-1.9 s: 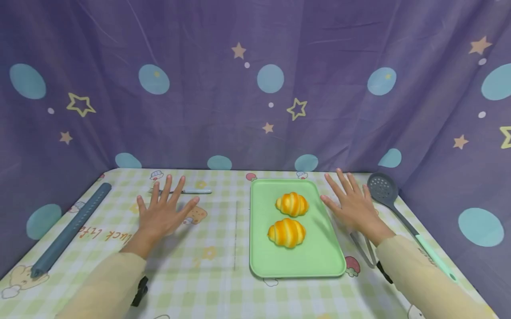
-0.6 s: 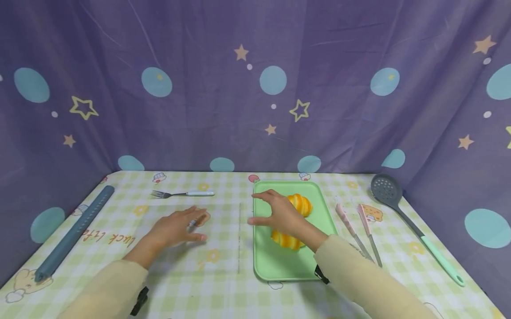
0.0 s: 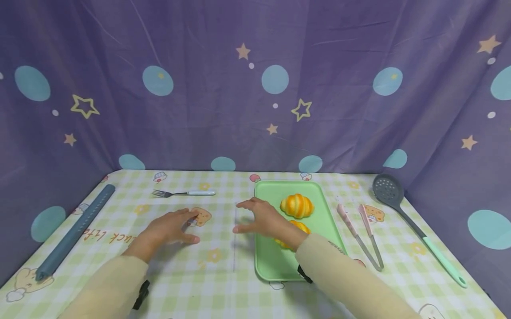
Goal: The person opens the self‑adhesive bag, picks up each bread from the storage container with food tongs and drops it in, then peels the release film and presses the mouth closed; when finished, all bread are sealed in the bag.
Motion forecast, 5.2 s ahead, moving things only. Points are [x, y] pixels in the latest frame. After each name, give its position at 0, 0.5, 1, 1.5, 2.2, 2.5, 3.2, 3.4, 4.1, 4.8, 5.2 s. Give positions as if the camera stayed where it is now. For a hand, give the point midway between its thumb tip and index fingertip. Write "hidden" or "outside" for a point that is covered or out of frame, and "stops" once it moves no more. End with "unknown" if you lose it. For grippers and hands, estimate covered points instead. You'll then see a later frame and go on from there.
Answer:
left hand: [193, 226] [193, 227] [193, 227] [193, 227] [192, 224] [195, 225] [195, 225] [195, 226] [187, 226] [183, 220] [181, 218]
right hand: [229, 217] [224, 224] [223, 232] [223, 233] stops

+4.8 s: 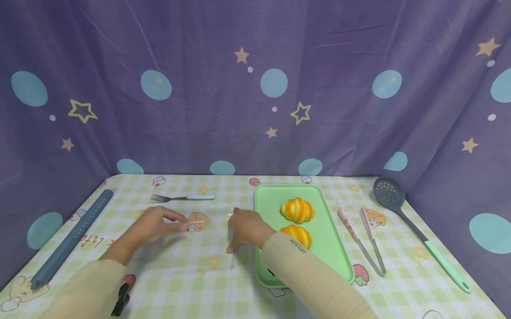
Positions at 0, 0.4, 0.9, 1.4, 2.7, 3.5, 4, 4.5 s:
right hand: [225, 241] [225, 241] [224, 240] [224, 230] [311, 204] [356, 216] [354, 225] [356, 232]

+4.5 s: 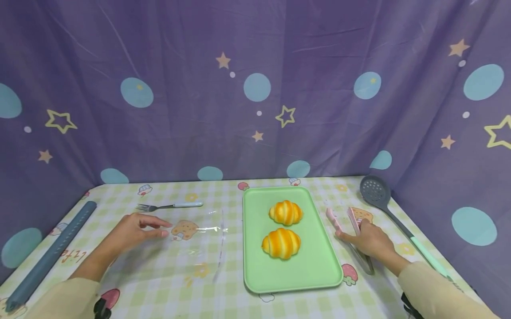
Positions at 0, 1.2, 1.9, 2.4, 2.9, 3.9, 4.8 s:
pink-tipped food tongs: [351, 237] [352, 222] [350, 218] [338, 214] [321, 225] [315, 231] [315, 236]
right hand: [344, 232] [341, 217] [340, 218] [331, 217] [312, 228] [305, 234] [306, 239]

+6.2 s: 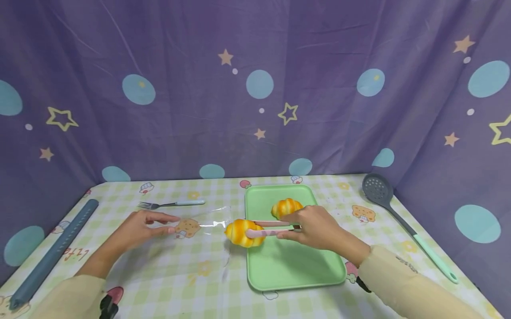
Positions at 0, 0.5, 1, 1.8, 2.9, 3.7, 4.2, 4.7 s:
pink-tipped food tongs: [279, 229] [254, 226] [233, 226] [221, 227] [208, 233] [234, 224] [261, 218] [296, 213]
golden croissant: [245, 233] [223, 233] [201, 236] [190, 239] [178, 248] stops
right hand: [272, 231] [248, 228] [227, 228] [217, 229] [204, 233] [230, 226] [258, 220] [291, 214]

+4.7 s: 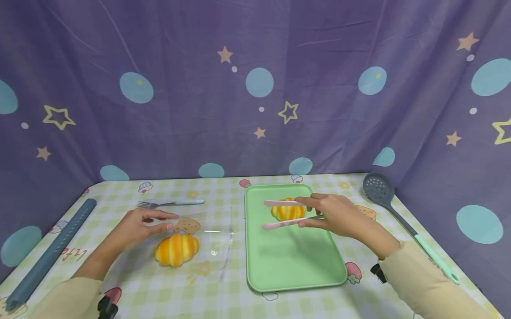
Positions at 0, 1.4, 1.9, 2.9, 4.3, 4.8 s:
pink-tipped food tongs: [296, 214] [325, 208] [324, 209] [320, 211] [261, 231] [243, 227]
golden croissant: [288, 210] [288, 210] [288, 210] [285, 210] [223, 233] [206, 226]
right hand: [291, 215] [317, 209] [315, 210] [311, 214] [255, 234] [237, 230]

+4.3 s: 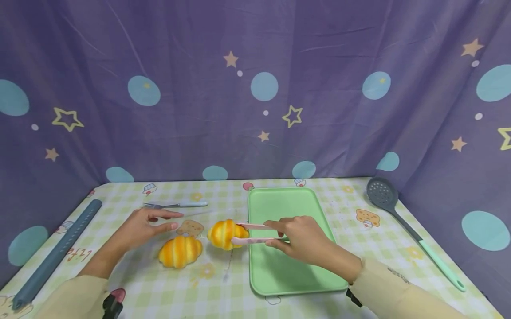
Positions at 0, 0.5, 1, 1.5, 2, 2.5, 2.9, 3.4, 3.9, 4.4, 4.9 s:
pink-tipped food tongs: [265, 234] [247, 230] [238, 228] [237, 229] [237, 229] [229, 228] [229, 227] [228, 226] [224, 225] stops
golden croissant: [228, 235] [212, 228] [207, 228] [206, 229] [205, 230] [197, 227] [196, 227] [195, 227] [189, 223] stops
right hand: [259, 236] [241, 232] [232, 230] [230, 230] [232, 231] [221, 229] stops

